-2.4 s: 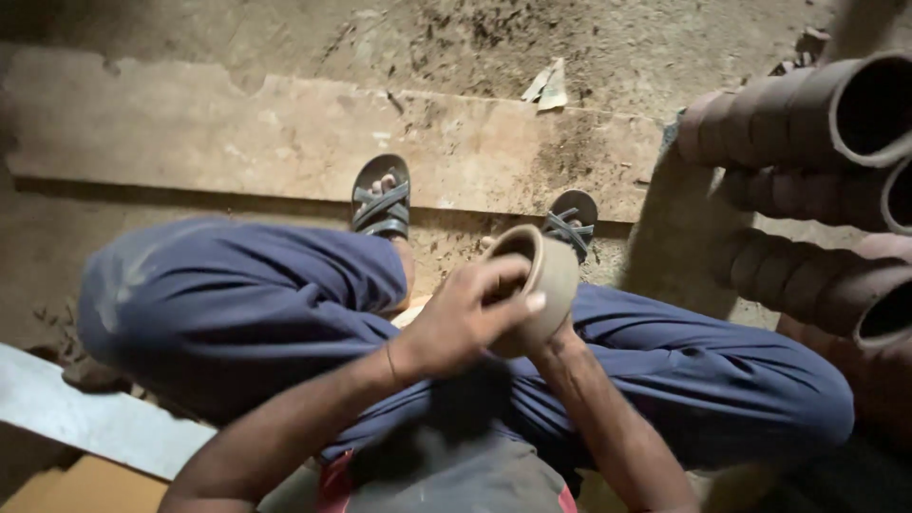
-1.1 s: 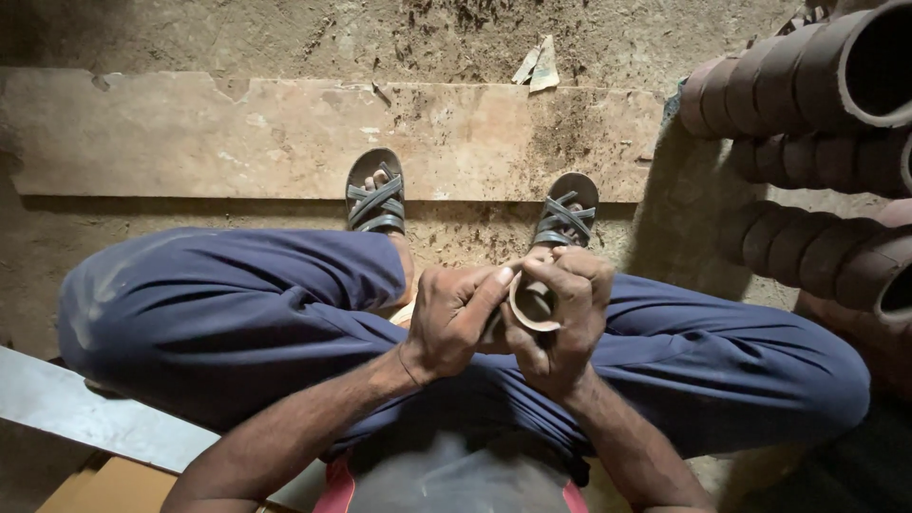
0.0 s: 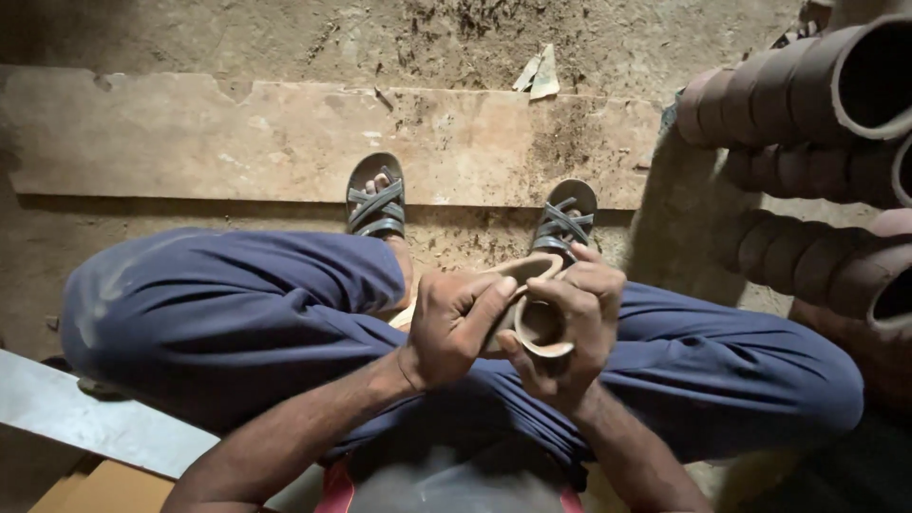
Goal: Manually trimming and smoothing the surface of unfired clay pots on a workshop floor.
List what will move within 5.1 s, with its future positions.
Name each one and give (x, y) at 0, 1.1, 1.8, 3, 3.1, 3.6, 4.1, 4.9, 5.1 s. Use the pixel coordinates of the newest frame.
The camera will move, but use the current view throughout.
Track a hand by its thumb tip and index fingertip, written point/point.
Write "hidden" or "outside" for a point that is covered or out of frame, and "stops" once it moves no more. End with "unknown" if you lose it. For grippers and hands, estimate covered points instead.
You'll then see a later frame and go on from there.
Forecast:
small unfired clay pot: (510, 299) (504, 304) (506, 299) (532, 295) (542, 303) (502, 277) (483, 251) stops
ring-shaped scraping tool: (543, 325) (544, 322) (549, 318) (516, 240) (533, 226) (565, 227) (504, 296) (512, 317) (504, 296)
left hand: (507, 281)/(524, 280) (490, 252)/(507, 287) (487, 249)/(500, 286) (494, 295)/(472, 325) (522, 339)/(486, 348) (470, 254)/(498, 272) (449, 238)/(479, 241) (429, 212)/(464, 201) (437, 217)/(472, 207)
right hand: (498, 328)/(540, 283) (499, 317)/(546, 282) (498, 324)/(552, 278) (552, 234)/(524, 233) (558, 230)/(523, 227) (552, 238)/(562, 196) (470, 303)/(516, 264) (484, 323)/(522, 281) (469, 311)/(520, 261)

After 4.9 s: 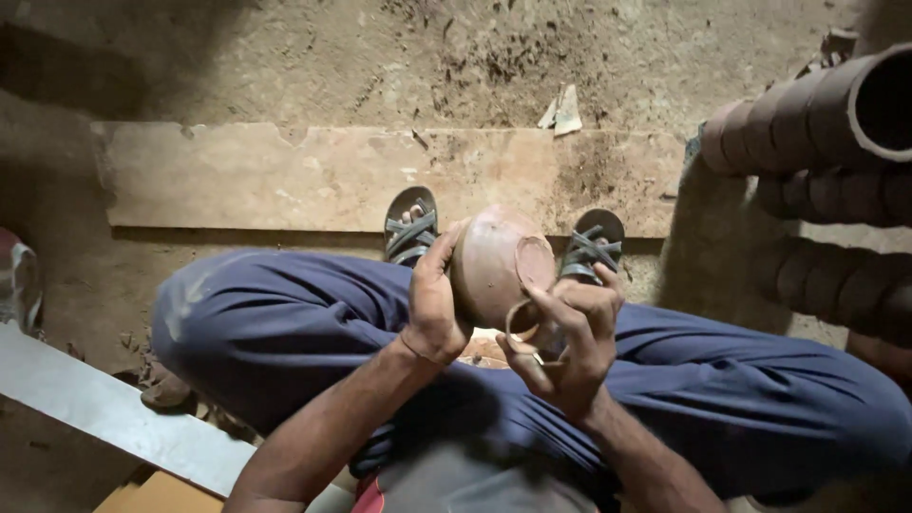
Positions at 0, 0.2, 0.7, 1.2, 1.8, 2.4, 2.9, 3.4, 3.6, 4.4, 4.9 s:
small unfired clay pot: (502, 268) (505, 271) (497, 269) (504, 277) (500, 279) (499, 275) (495, 269) (539, 292) (523, 301) (525, 301) (541, 310)
ring-shaped scraping tool: (530, 325) (522, 304) (517, 324) (540, 345) (528, 334) (504, 331) (586, 273) (595, 247) (551, 313) (551, 311) (582, 241)
left hand: (452, 229)/(484, 218) (459, 233)/(492, 224) (441, 229)/(473, 216) (449, 230)/(490, 227) (449, 227)/(490, 224) (450, 233)/(492, 229) (456, 243)/(488, 250) (510, 284)/(504, 316) (504, 278)/(499, 301) (512, 281)/(514, 301) (517, 306)/(501, 328)
right hand: (504, 331)/(538, 289) (489, 320)/(535, 270) (487, 335)/(532, 292) (505, 349)/(549, 310) (499, 343)/(541, 304) (477, 339)/(517, 298) (576, 289)/(584, 260) (606, 256)/(590, 239) (526, 322)/(560, 269) (529, 320)/(545, 276) (595, 244)/(563, 238)

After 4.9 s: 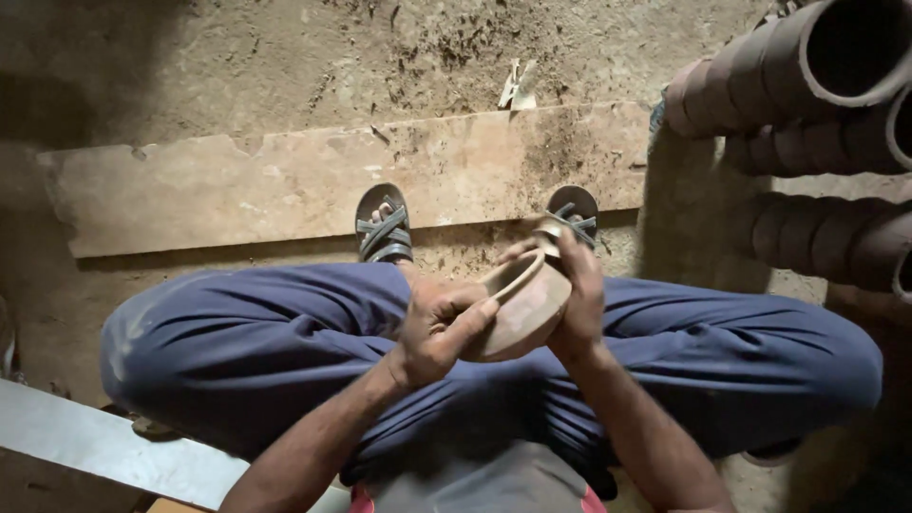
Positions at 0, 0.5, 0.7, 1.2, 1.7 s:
ring-shaped scraping tool: (553, 232) (541, 300) (540, 302) (548, 314) (568, 364)
left hand: (489, 306)/(478, 329) (477, 300)/(459, 333) (478, 299)/(459, 332) (486, 304)/(465, 333) (474, 297)/(453, 331)
right hand: (566, 234)/(534, 231) (508, 310)/(533, 259) (509, 312)/(535, 266) (517, 319)/(535, 280) (537, 362)/(558, 322)

